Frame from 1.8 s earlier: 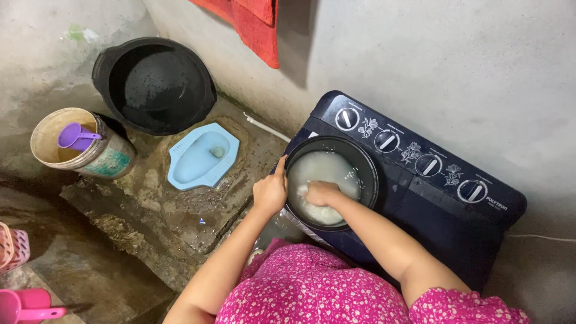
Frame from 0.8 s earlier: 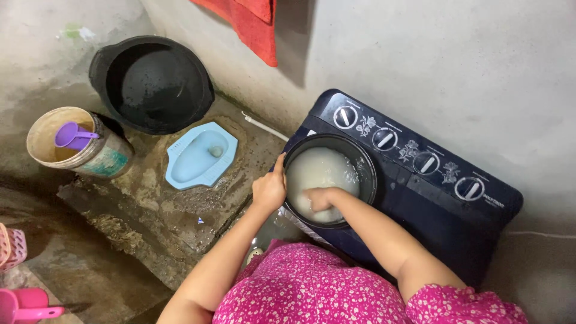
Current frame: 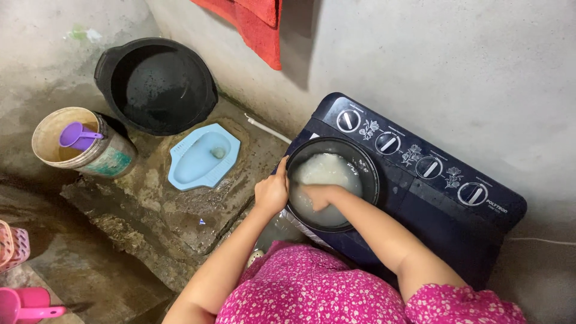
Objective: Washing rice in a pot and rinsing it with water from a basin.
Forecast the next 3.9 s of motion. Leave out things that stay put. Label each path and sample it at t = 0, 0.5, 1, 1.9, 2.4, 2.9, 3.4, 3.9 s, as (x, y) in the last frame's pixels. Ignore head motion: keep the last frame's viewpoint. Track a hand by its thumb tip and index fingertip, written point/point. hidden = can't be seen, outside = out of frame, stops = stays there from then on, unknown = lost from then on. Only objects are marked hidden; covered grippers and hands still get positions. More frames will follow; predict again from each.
right hand: (314, 207)/(300, 188) (306, 199)/(312, 193) (315, 208)/(301, 190) (324, 192)/(321, 178) (311, 219)/(303, 198) (319, 188)/(314, 166) (325, 219)/(305, 203) (311, 178)/(309, 171)

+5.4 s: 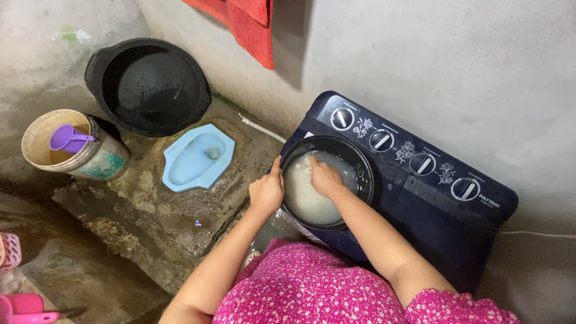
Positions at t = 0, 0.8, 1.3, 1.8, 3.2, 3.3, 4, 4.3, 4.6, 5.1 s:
right hand: (311, 176)/(309, 162) (307, 214)/(303, 200) (315, 195)/(298, 168) (316, 217)/(313, 204) (320, 198)/(327, 185) (314, 206)/(322, 199) (302, 180)/(311, 180) (324, 184)/(305, 157) (313, 210)/(294, 193) (300, 198)/(304, 190)

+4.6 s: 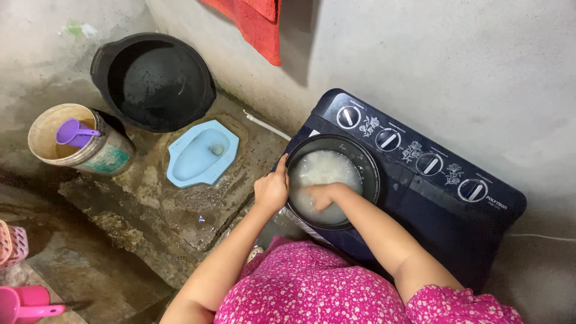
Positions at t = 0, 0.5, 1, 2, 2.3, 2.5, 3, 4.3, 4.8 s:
right hand: (317, 208)/(298, 191) (304, 196)/(308, 188) (334, 191)/(337, 177) (314, 191)/(313, 154) (318, 213)/(305, 196) (321, 222)/(302, 199) (319, 185)/(301, 171) (308, 176)/(314, 167) (318, 212)/(297, 190)

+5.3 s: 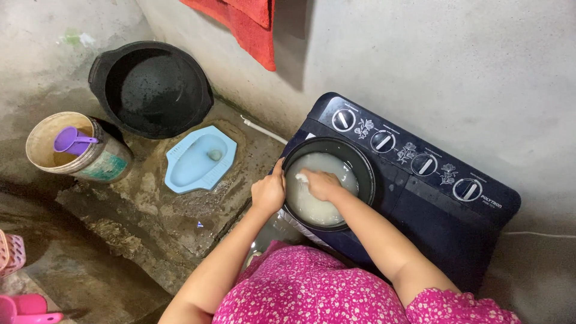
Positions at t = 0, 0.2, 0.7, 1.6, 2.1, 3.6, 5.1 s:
black rice pot: (328, 184) (328, 184) (328, 184) (328, 184) (328, 184) (328, 184) (319, 158)
left hand: (283, 174)/(281, 158) (283, 174)/(281, 159) (283, 174)/(281, 158) (282, 174)/(281, 159) (283, 175)/(281, 159) (283, 174)/(282, 159) (271, 155)/(275, 153)
right hand: (303, 185)/(300, 178) (316, 183)/(316, 153) (322, 221)/(300, 199) (324, 204)/(322, 183) (304, 199)/(307, 182) (304, 180)/(310, 186) (349, 133)/(351, 123)

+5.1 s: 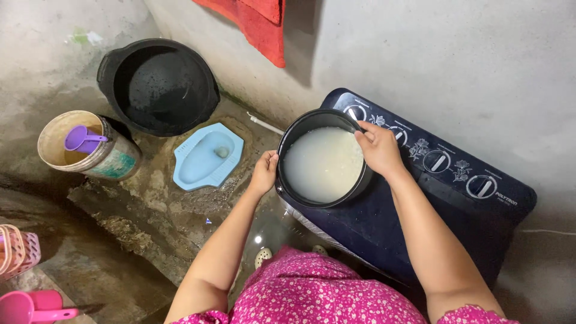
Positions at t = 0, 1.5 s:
left hand: (277, 155)/(280, 154) (273, 168)/(278, 169)
right hand: (356, 133)/(358, 123) (335, 135)/(331, 125)

